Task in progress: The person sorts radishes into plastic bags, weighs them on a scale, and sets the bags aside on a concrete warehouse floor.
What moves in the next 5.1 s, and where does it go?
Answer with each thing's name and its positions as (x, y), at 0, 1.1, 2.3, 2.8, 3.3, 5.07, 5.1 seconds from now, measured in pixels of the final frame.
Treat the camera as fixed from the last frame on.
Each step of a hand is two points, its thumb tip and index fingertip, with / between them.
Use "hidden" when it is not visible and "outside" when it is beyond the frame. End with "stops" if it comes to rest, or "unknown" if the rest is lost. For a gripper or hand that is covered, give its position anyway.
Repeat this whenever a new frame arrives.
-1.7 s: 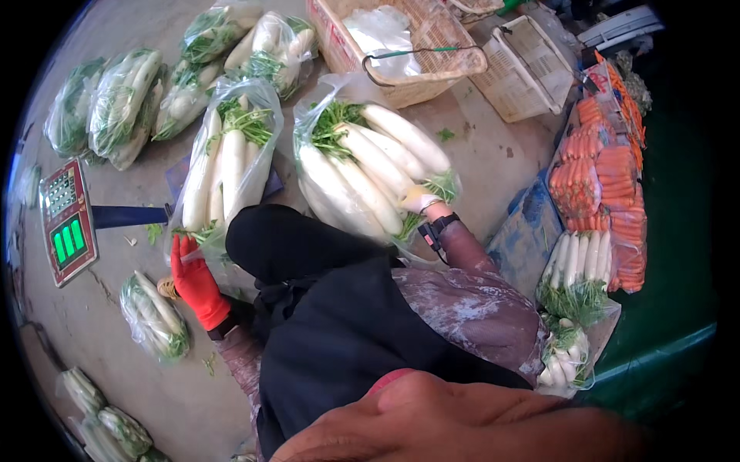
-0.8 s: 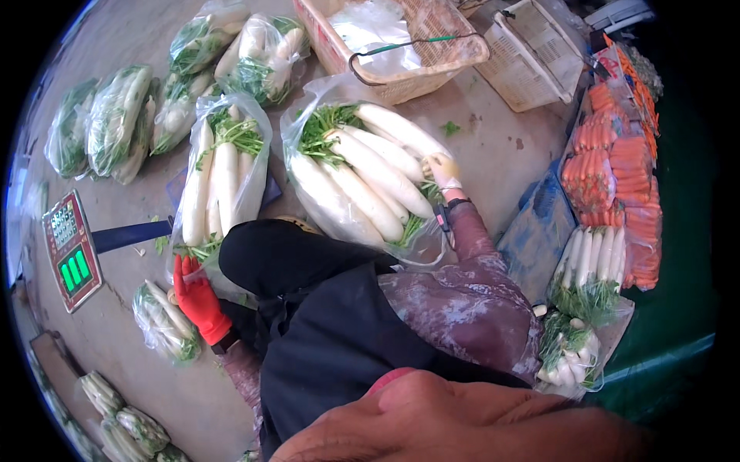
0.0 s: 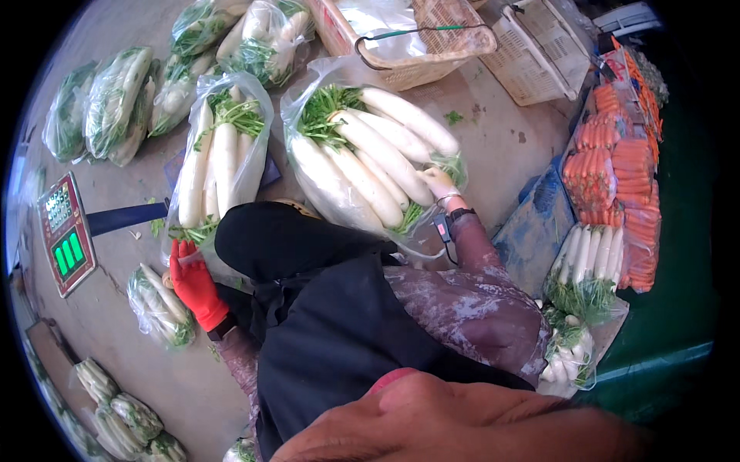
clear bag of white radishes: (220, 158) (210, 163) (189, 177) (188, 182) (198, 168) (197, 148) (196, 147)
single white radish: (384, 158) (382, 156) (219, 152) (198, 177) (176, 185) (180, 148) (182, 146)
left hand: (170, 260)/(175, 241) (175, 258)/(175, 239) (171, 254)/(166, 228) (173, 260)/(171, 235) (174, 234)/(183, 212) (197, 165)/(175, 148) (201, 164)/(180, 149)
right hand: (417, 176)/(421, 176) (387, 185)/(389, 190) (232, 144)/(225, 157) (227, 145)/(225, 136) (246, 84)/(255, 55) (193, 108)/(195, 116) (193, 109)/(194, 116)

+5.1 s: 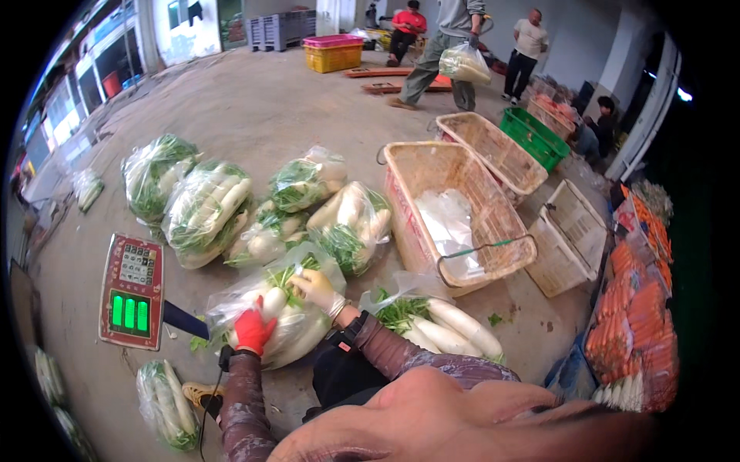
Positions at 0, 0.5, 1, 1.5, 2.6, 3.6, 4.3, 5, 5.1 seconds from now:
clear bag of white radishes: (280, 308) (273, 323) (276, 331) (272, 333) (267, 322) (273, 319) (279, 324) (271, 322) (278, 316)
single white radish: (272, 304) (272, 337) (272, 337) (272, 337) hidden hidden hidden hidden hidden
left hand: (275, 322)/(258, 299) (242, 302)/(250, 299) (248, 301)/(258, 297) (245, 297)/(260, 296) (265, 301)/(284, 312) (252, 297)/(251, 289) (250, 300)/(261, 300) (266, 328)/(267, 325) (273, 329)/(265, 324)
right hand: (293, 277)/(291, 283) (279, 278)/(273, 278) (293, 275)/(289, 281) (289, 273)/(286, 280) (261, 297)/(270, 318) (280, 310)/(286, 308) (304, 328)/(304, 337) (278, 323)/(273, 323) (280, 323)/(276, 322)

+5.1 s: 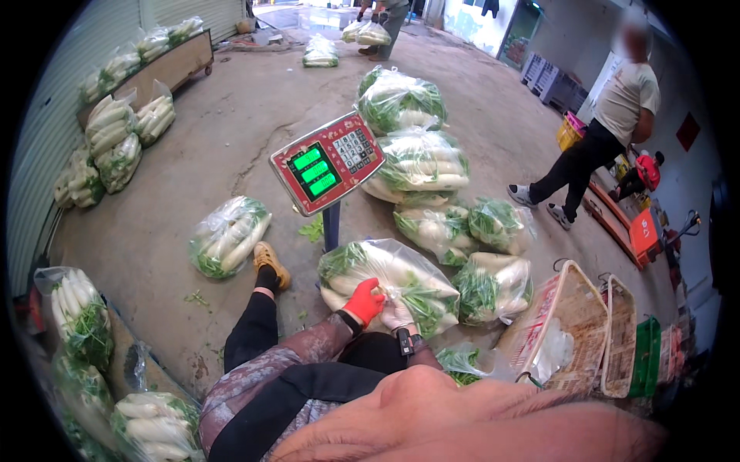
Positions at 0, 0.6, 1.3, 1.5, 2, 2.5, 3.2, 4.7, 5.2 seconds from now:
clear bag of white radishes: (387, 285) (384, 287) (377, 301) (372, 301) (395, 301) (492, 244) (487, 242) (438, 263) (438, 263)
platform scale with red display: (327, 163) (327, 163) (327, 163) (327, 163) (327, 163) (327, 163) (327, 163) (270, 193) (302, 137)
clear plastic bag: hidden hidden hidden hidden hidden hidden hidden (543, 356) (513, 293)
left hand: (376, 290)/(372, 279) (391, 263)/(385, 268) (384, 312)/(381, 296) (381, 313)/(371, 307) (408, 267)/(399, 269) (502, 204)/(496, 202) (388, 305)/(384, 291) (297, 234)/(292, 225) (309, 199)/(308, 189)
right hand: (384, 291)/(381, 287) (381, 303)/(381, 301) (449, 320)/(442, 323) (449, 314)/(429, 308) (465, 318)/(458, 326) (554, 228)/(568, 228) (471, 236)/(490, 227) (557, 370)/(558, 366) (548, 292)/(547, 287)

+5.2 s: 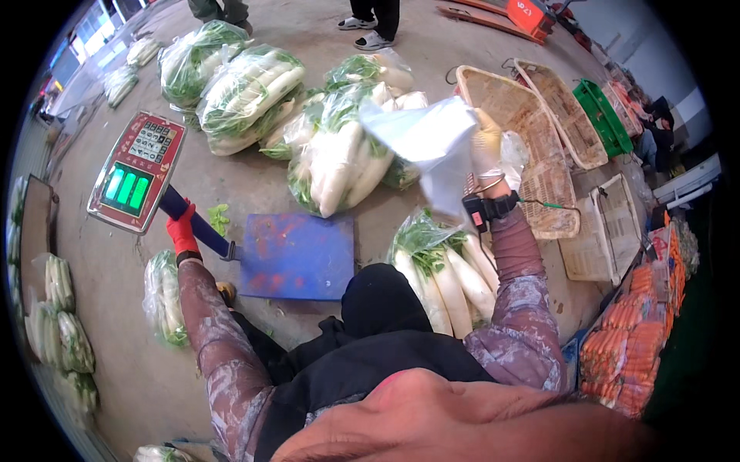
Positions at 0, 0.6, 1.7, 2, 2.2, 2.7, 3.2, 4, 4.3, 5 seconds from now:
platform scale with red display: (138, 171) (120, 243) (117, 255) stops
clear plastic bag: (428, 139) (334, 200) (295, 324) (293, 321) (294, 330) (292, 258) (293, 284) (284, 319) (304, 320) (291, 313)
clear plastic bag: hidden hidden hidden hidden (261, 378) (226, 398) (238, 376) (242, 418) stops
left hand: (191, 206)/(185, 198) (207, 266)/(202, 263) (276, 327)/(275, 313) (270, 326)/(269, 312) (271, 324)/(273, 311) (194, 390)/(197, 384) (246, 405)/(246, 409) (267, 329)/(268, 319) (280, 311)/(285, 297) (295, 310)/(284, 297)
right hand: (466, 115)/(461, 110) (380, 143)/(366, 137) (290, 300)/(294, 295) (283, 299)/(292, 293) (283, 306)/(293, 300) (316, 201)/(312, 209) (289, 240)/(291, 245) (277, 286)/(285, 293) (278, 299)/(291, 301) (283, 308)/(292, 306)

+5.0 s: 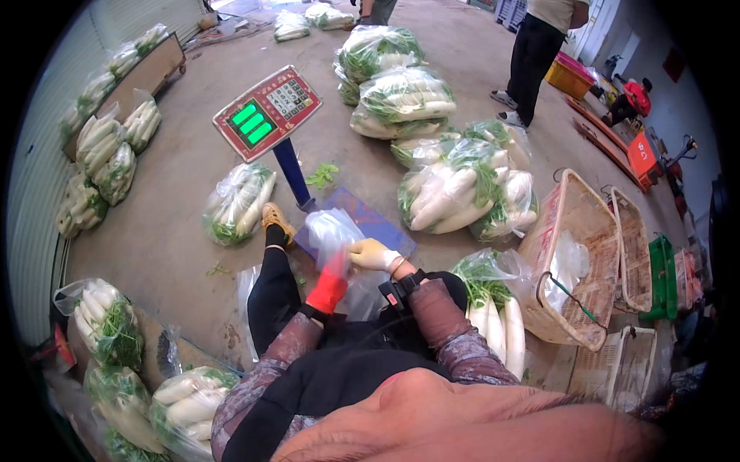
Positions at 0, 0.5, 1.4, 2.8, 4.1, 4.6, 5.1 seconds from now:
clear plastic bag: (347, 260) (398, 219) (360, 261) (337, 277) (337, 210) (383, 179) (297, 186)
clear plastic bag: (330, 234) (281, 267) (214, 309) stops
bunch of white radishes with leaves: hidden hidden hidden (471, 333) (545, 315) (345, 258) (369, 217)
left hand: (351, 260)/(350, 245) (201, 279)/(203, 278) (277, 262)/(273, 253) (314, 256)/(312, 247) (338, 123)/(326, 112) (373, 153)/(370, 123) (318, 295)/(334, 282)
right hand: (346, 249)/(351, 255) (432, 190)/(427, 196) (458, 228)/(452, 234) (455, 324)/(463, 312) (469, 396)/(475, 363) (335, 262)/(343, 232) (371, 217)/(376, 202)

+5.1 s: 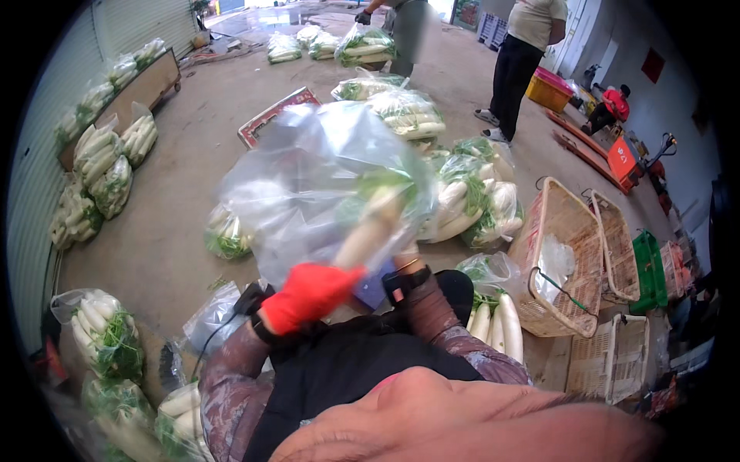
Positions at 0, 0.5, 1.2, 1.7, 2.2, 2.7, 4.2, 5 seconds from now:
clear plastic bag: (324, 191) (368, 201) (359, 274) (355, 216) (377, 234) (379, 240) (381, 244) (358, 237)
bunch of white radishes with leaves: (372, 225) (368, 247) (373, 260) (365, 255) stops
bunch of white radishes with leaves: hidden hidden hidden hidden (497, 330) (478, 323) (497, 330) (423, 200)
left hand: (342, 287)/(359, 272) (294, 289)/(294, 284) (306, 312)/(304, 313) (303, 186)/(314, 182) (314, 209)/(328, 202) (317, 217)/(325, 213) (331, 227)/(336, 221) (308, 211)/(331, 202)
right hand: (377, 223)/(381, 210) (413, 203)/(407, 197) (394, 247)/(396, 250) (433, 227)/(434, 225) (501, 325)/(515, 320) (481, 315)/(496, 315) (478, 353)/(500, 340) (415, 216)/(428, 191)

